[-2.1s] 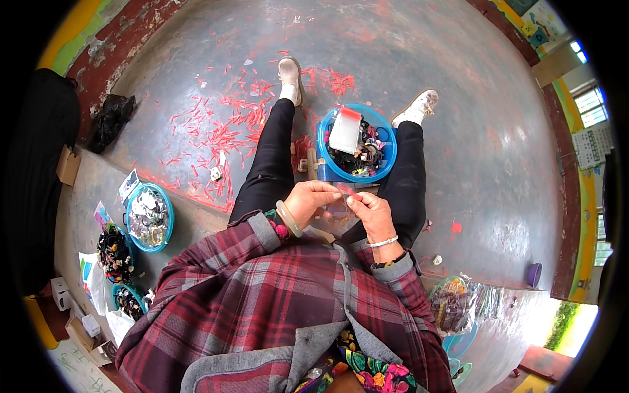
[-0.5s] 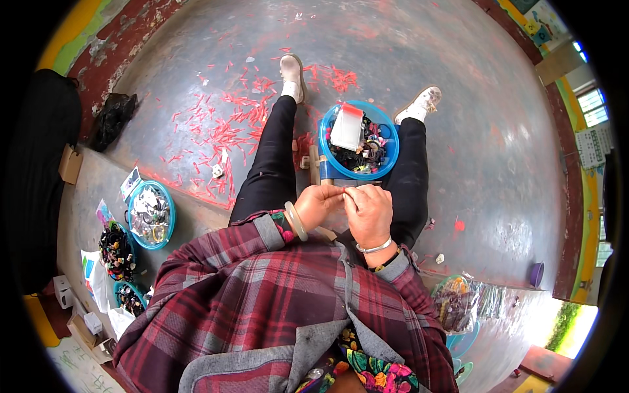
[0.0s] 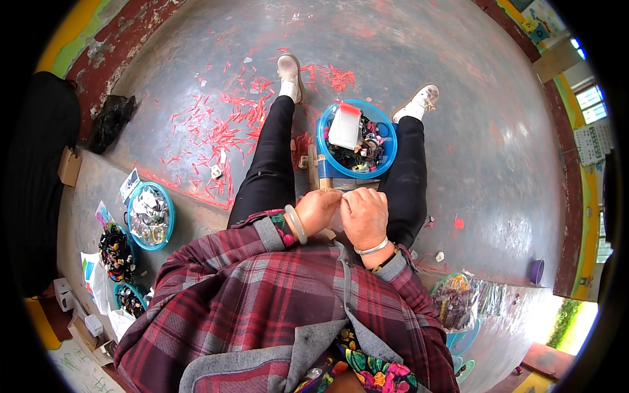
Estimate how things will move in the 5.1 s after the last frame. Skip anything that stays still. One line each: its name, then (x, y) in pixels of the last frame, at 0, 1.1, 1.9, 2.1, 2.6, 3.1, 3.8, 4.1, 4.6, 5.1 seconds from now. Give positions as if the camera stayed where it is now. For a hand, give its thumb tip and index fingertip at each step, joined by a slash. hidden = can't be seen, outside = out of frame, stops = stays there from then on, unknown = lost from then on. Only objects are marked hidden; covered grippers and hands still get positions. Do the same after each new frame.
thin red adhesive backing strip: hidden hidden (353, 198) (369, 196) hidden hidden hidden hidden hidden hidden
left hand: (339, 203)/(344, 199) (337, 205)/(344, 201) (337, 199)/(345, 198) (334, 192)/(345, 194) (324, 188)/(334, 190) stops
right hand: (346, 200)/(348, 199) (346, 201)/(348, 199) (360, 195)/(360, 197) (383, 194)/(383, 194) (460, 227)/(462, 225) (446, 238)/(445, 231) (465, 234)/(463, 224) (444, 244)/(440, 240) (469, 223)/(456, 211) (472, 224)/(459, 210)

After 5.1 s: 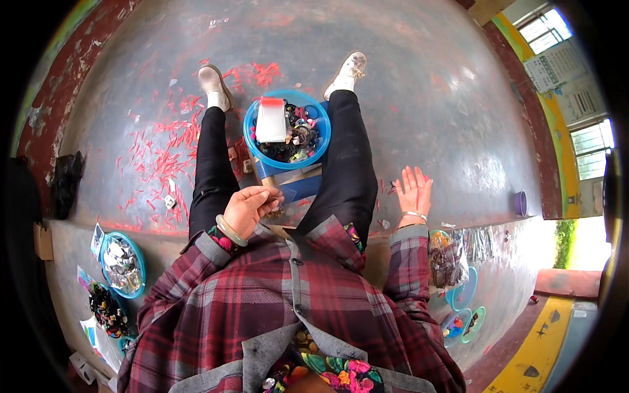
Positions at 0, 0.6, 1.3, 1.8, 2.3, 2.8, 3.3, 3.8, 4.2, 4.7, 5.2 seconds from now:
small clear plastic bag with a hair accessory: (275, 204) (275, 203) (282, 193) (289, 198) (288, 205) (288, 212) (288, 212) (285, 203) (287, 207) (285, 209) (287, 214)
left hand: (264, 193)/(274, 191) (264, 192)/(274, 191) (264, 183)/(276, 179) (275, 190)/(285, 185) (278, 193)/(287, 193) (272, 194)/(286, 192) (276, 193)/(284, 196) (279, 191)/(283, 189) (282, 193)/(287, 193) (275, 193)/(287, 194) (284, 199)/(288, 201)
right hand: (433, 179)/(416, 168) (420, 177)/(409, 176) (292, 191)/(292, 184) (298, 190)/(299, 188) (297, 195)/(294, 190) (301, 199)/(295, 196) (300, 200)/(292, 199) (291, 195)/(291, 185) (294, 194)/(295, 193) (300, 193)/(301, 195) (295, 196)/(297, 198)

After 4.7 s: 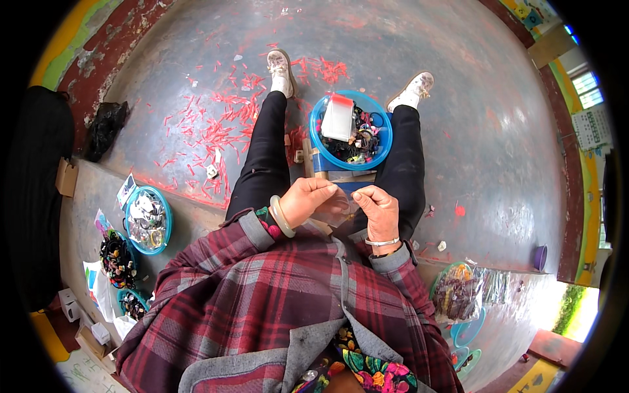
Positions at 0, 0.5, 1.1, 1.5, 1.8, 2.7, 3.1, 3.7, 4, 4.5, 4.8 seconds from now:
small clear plastic bag with a hair accessory: (338, 205) (339, 211) (279, 181) (149, 224) hidden hidden hidden hidden hidden hidden hidden
left hand: (333, 188)/(343, 192) (340, 196)/(342, 199) (257, 171)/(264, 174) (141, 221)/(144, 219) (132, 228)/(129, 227) (185, 164)/(189, 159) (252, 164)/(253, 162) (265, 160)/(259, 157) (248, 113)/(247, 118) (320, 91)/(318, 91) (328, 117)/(321, 115)
right hand: (356, 194)/(356, 196) (351, 196)/(352, 198) (348, 186)/(343, 186) (338, 190)/(334, 193) (335, 195)/(333, 197) (354, 247)/(349, 246) (347, 257)/(347, 255) (343, 247)/(343, 245) (343, 248)/(342, 248) (379, 168)/(379, 169) (380, 126)/(376, 132)

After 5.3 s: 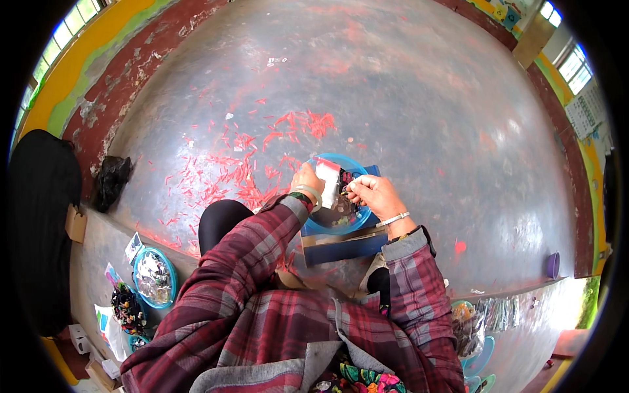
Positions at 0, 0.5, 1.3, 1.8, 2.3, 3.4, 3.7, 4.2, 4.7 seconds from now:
stack of clear bags with red tops: (327, 182) (340, 173) (334, 173) (329, 180) (323, 177) (335, 186) (324, 180) (315, 177) (315, 177)
single clear bag with a red strip: hidden hidden hidden (338, 182) (356, 171) (366, 164) (367, 164) (366, 168) (347, 164)
left hand: (321, 180)/(310, 172) (339, 173)/(336, 169) (331, 168)/(337, 168) (329, 176)/(336, 178) (323, 170)/(330, 172) (327, 190)/(320, 187) (317, 181)/(308, 173) (333, 164)/(331, 158) (336, 157)/(344, 164)
right hand: (353, 185)/(349, 190) (353, 177)/(348, 174) (345, 168)/(339, 167) (346, 172)/(351, 172) (366, 165)/(364, 167) (379, 161)/(374, 165) (380, 161)/(375, 163) (378, 163)/(373, 165) (353, 170)/(349, 170)

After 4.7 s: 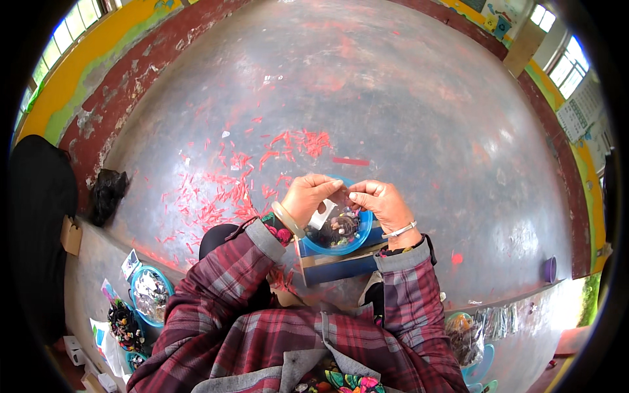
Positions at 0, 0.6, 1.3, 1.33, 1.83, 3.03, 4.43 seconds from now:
single clear bag with a red strip: (347, 189) (342, 196) (344, 202) (344, 202) (341, 206) (340, 204) (342, 198)
left hand: (337, 182)/(345, 188) (335, 195)/(341, 198) (337, 197)/(345, 200) (338, 197)/(345, 201) (334, 198)/(338, 202) (339, 202)/(333, 200) (336, 186)/(345, 190)
right hand: (353, 194)/(349, 194) (350, 201)/(350, 201) (348, 210)/(354, 211) (348, 211)/(354, 212) (344, 217)/(352, 217) (342, 208)/(349, 209) (353, 201)/(360, 197)

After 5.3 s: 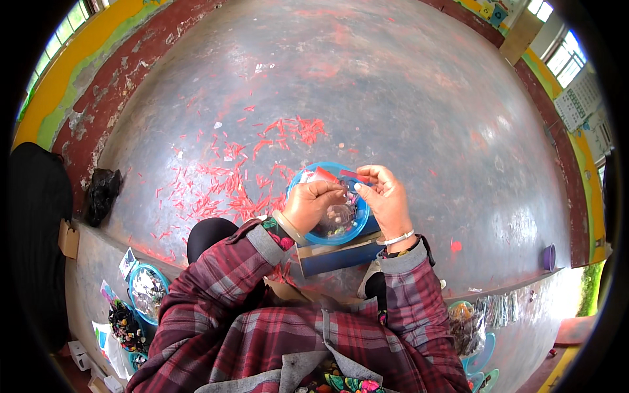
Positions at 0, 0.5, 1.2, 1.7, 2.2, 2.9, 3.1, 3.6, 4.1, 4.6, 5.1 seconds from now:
left hand: (338, 194)/(343, 192) (335, 197)/(337, 197) (334, 198)/(334, 198) (336, 201)/(334, 199) (335, 199)/(335, 198) (326, 186)/(334, 187) (329, 186)/(339, 185) (330, 188)/(343, 187) (337, 192)/(349, 182) (338, 194)/(349, 186) (331, 185)/(340, 180)
right hand: (355, 188)/(358, 173) (354, 193)/(354, 179) (359, 184)/(364, 173) (352, 198)/(353, 190) (346, 201)/(347, 201) (354, 192)/(350, 191) (357, 191)/(349, 191) (360, 194)/(348, 199) (371, 184)/(351, 194) (372, 185)/(351, 194) (363, 192)/(358, 187)

